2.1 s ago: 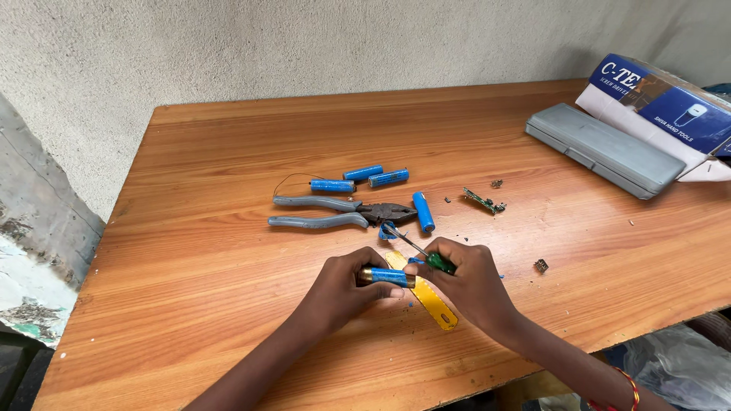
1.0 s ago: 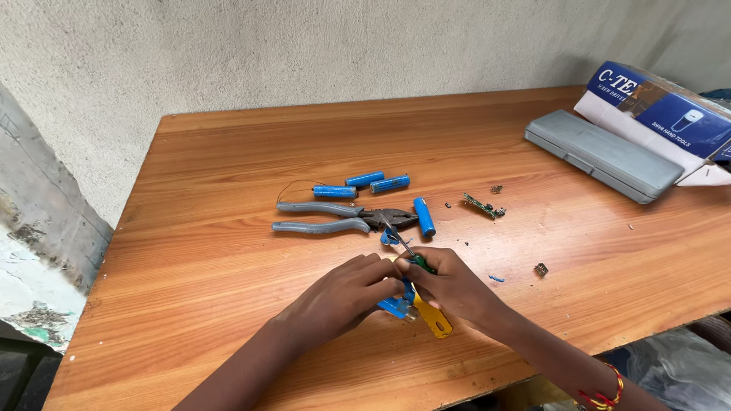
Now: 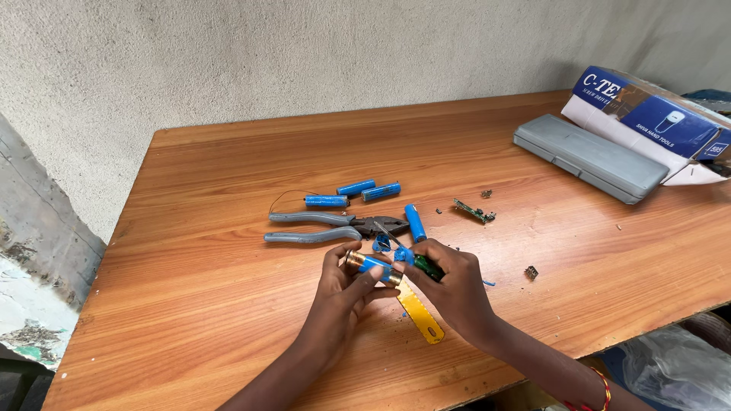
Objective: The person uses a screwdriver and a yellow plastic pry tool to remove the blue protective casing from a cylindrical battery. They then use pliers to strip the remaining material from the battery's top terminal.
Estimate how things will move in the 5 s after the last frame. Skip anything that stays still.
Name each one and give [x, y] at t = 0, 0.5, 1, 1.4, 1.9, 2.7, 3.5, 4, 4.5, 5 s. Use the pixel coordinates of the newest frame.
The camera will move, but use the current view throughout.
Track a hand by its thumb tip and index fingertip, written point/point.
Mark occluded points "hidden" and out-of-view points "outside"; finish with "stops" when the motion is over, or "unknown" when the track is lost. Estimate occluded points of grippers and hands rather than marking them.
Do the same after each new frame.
cylindrical battery with brass-coloured body: [375, 268] [376, 272] [378, 271] [382, 270] [382, 272] [379, 268] [385, 266] [384, 274] [411, 295] [409, 284]
green-handled screwdriver: [418, 260] [412, 262] [411, 265] [409, 262] [414, 256] [413, 271] [429, 267] [417, 263] [431, 250] [444, 243]
blue plastic battery wrapper strip: [402, 257] [391, 261] [392, 261] [395, 257] [402, 252] [405, 288] [416, 275] [407, 271] [417, 246] [433, 229]
left hand: [375, 270]/[361, 245] [382, 278]/[369, 239] [380, 272]/[379, 244] [380, 270]/[380, 242] [381, 271]/[388, 242] [385, 275]/[380, 239] [387, 273]/[382, 243] [390, 276]/[384, 244] [396, 282]/[409, 256] [415, 309]/[402, 276]
right hand: [397, 268]/[409, 262] [395, 276]/[405, 274] [389, 276]/[404, 277] [390, 272]/[397, 275] [398, 264]/[398, 266] [398, 278]/[398, 267] [406, 269]/[404, 266] [393, 277]/[409, 281] [409, 249]/[411, 258] [423, 238]/[424, 246]

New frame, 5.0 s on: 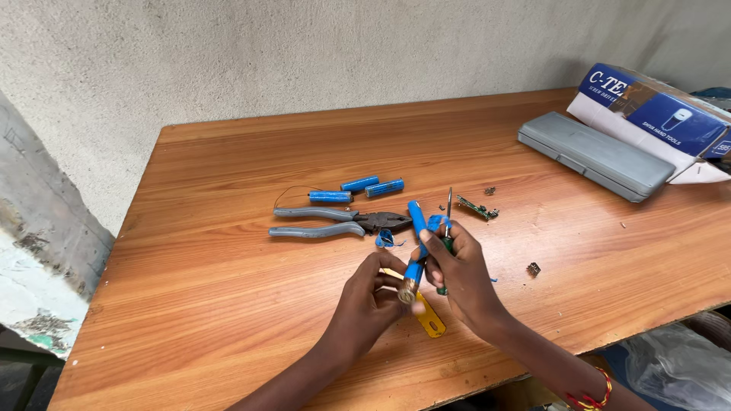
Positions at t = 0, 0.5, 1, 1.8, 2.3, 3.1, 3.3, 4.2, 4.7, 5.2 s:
cylindrical battery with brass-coloured body: [411, 280] [380, 258] [380, 258] [390, 260] [394, 265] [396, 269] [392, 271] [388, 274] [401, 275] [396, 269]
green-handled screwdriver: [447, 240] [428, 256] [418, 262] [437, 246] [446, 246] [438, 249] [455, 243] [448, 243] [451, 241] [459, 235]
blue plastic battery wrapper strip: [435, 226] [386, 265] [379, 279] [434, 252] [441, 256] [436, 265] [444, 252] [439, 257] [443, 254] [447, 245]
left hand: [417, 305]/[405, 272] [374, 254]/[385, 244] [371, 255]/[384, 246] [391, 263]/[404, 247] [389, 266]/[409, 257] [408, 290]/[408, 265] [408, 291]/[405, 266] [407, 292]/[395, 269] [402, 293]/[406, 264] [400, 285]/[399, 259]
right hand: [426, 235]/[426, 242] [394, 271]/[399, 257] [392, 276]/[398, 262] [411, 254]/[412, 254] [419, 250]/[421, 250] [414, 257]/[425, 257] [428, 245]/[433, 247] [421, 246]/[430, 247] [424, 241]/[435, 243] [431, 237]/[440, 240]

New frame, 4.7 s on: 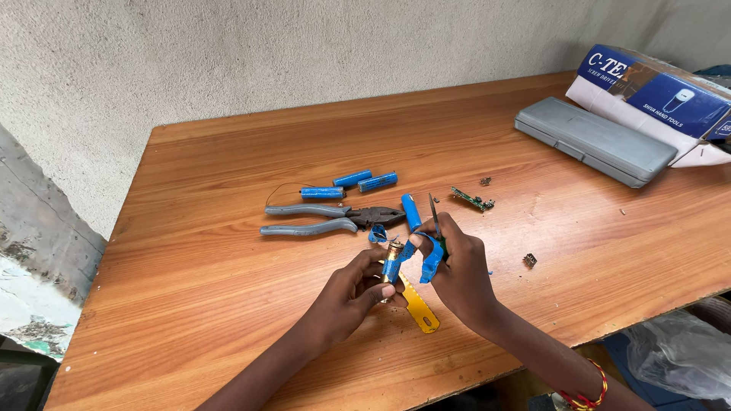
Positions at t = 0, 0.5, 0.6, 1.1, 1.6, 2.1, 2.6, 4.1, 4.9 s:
cylindrical battery with brass-coloured body: [391, 269] [385, 264] [381, 264] [389, 267] [390, 267] [379, 259] [379, 265] [388, 266] [388, 268]
green-handled screwdriver: [439, 233] [447, 227] [457, 216] [467, 211] [457, 212] [421, 243] [416, 253] [435, 234] [439, 229]
blue plastic battery wrapper strip: [431, 247] [435, 238] [444, 229] [452, 222] [449, 223] [424, 256] [413, 270] [423, 241] [428, 240]
left hand: [391, 288]/[395, 258] [389, 280]/[388, 254] [389, 278]/[388, 255] [389, 279]/[399, 262] [390, 275]/[402, 261] [384, 268]/[388, 250] [389, 280]/[381, 257] [383, 273]/[398, 246] [383, 273]/[400, 246]
right hand: [411, 235]/[422, 236] [419, 230]/[429, 232] [426, 224]/[435, 227] [433, 215]/[444, 219] [428, 215]/[434, 216] [392, 268]/[392, 253] [389, 263]/[392, 258] [402, 235]/[410, 236] [406, 232]/[413, 234]

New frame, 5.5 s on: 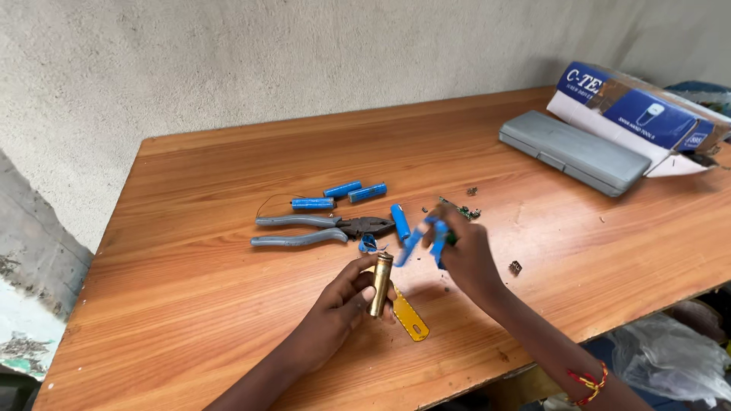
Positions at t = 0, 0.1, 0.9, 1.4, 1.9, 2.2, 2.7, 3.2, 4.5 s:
cylindrical battery with brass-coloured body: [380, 284] [377, 284] [348, 256] [333, 254] [333, 261] [334, 256] [343, 263] [337, 270] [336, 266]
green-handled screwdriver: [449, 234] [430, 236] [398, 215] [367, 259] [359, 263] [356, 260] [356, 258] [359, 266] [354, 268]
blue plastic battery wrapper strip: [431, 232] [418, 245] [405, 182] stops
flat yellow pry tool: [402, 306] [402, 306] [402, 306] [402, 306] [402, 306] [402, 306] [402, 306] [402, 306] [382, 324]
left hand: [371, 292]/[384, 259] [372, 293]/[379, 260] [352, 270]/[347, 238] [338, 267]/[337, 240] [336, 275]/[339, 260] [349, 269]/[335, 262] [359, 288]/[351, 260] [354, 292]/[336, 268] [352, 297]/[332, 279]
right hand: [427, 231]/[426, 221] [406, 242]/[414, 234] [403, 226]/[384, 206] [371, 265]/[364, 262] [371, 272]/[359, 272] [366, 272]/[363, 275] [366, 274]/[360, 261] [363, 272]/[355, 259] [353, 275]/[360, 288]

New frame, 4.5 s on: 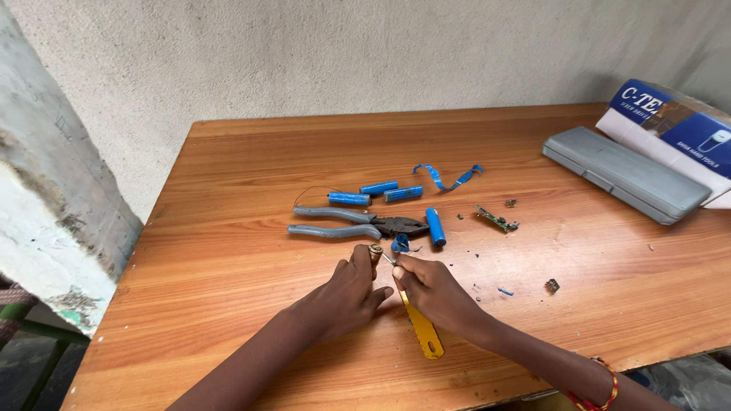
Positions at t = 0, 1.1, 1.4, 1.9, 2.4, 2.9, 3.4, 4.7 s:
cylindrical battery with brass-coloured body: [373, 258] [376, 259] [377, 260] [375, 263] [376, 262] [376, 261] [379, 269] [372, 274]
green-handled screwdriver: [392, 263] [399, 274] [422, 305] [390, 268] [397, 269] [402, 274] [401, 271] [416, 245]
left hand: [387, 291]/[369, 271] [375, 294]/[368, 272] [375, 294]/[370, 274] [373, 281]/[367, 270] [370, 280]/[369, 266] [380, 281]/[372, 257] [378, 279]/[379, 266] [374, 284]/[380, 269]
right hand: [390, 269]/[395, 283] [392, 277]/[404, 294] [398, 278]/[409, 301] [399, 286]/[394, 262] [405, 282]/[409, 295] [405, 284]/[403, 267] [412, 272]/[406, 270] [399, 262]/[401, 265]

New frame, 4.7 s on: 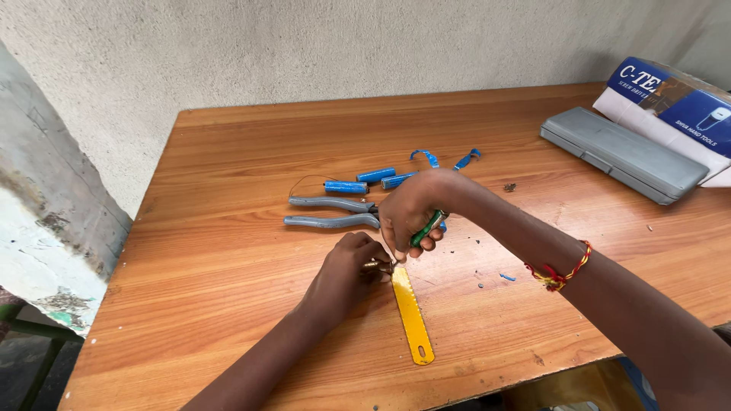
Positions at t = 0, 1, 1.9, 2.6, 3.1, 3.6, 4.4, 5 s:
green-handled screwdriver: [420, 235] [413, 211] [447, 232] [442, 253] [433, 253] [401, 237] [408, 233] [405, 242]
left hand: [379, 277]/[384, 261] [388, 274]/[393, 260] [391, 274]/[379, 256] [392, 274]/[396, 248] [394, 278]/[392, 256] [395, 272]/[388, 253] [394, 255]/[394, 250] [397, 255]/[400, 246]
right hand: [403, 253]/[406, 256] [419, 221]/[420, 220] [435, 240]/[437, 231] [430, 264]/[440, 254] [423, 262]/[434, 252] [392, 171]/[395, 206] [409, 157]/[406, 196] [406, 164]/[402, 201]

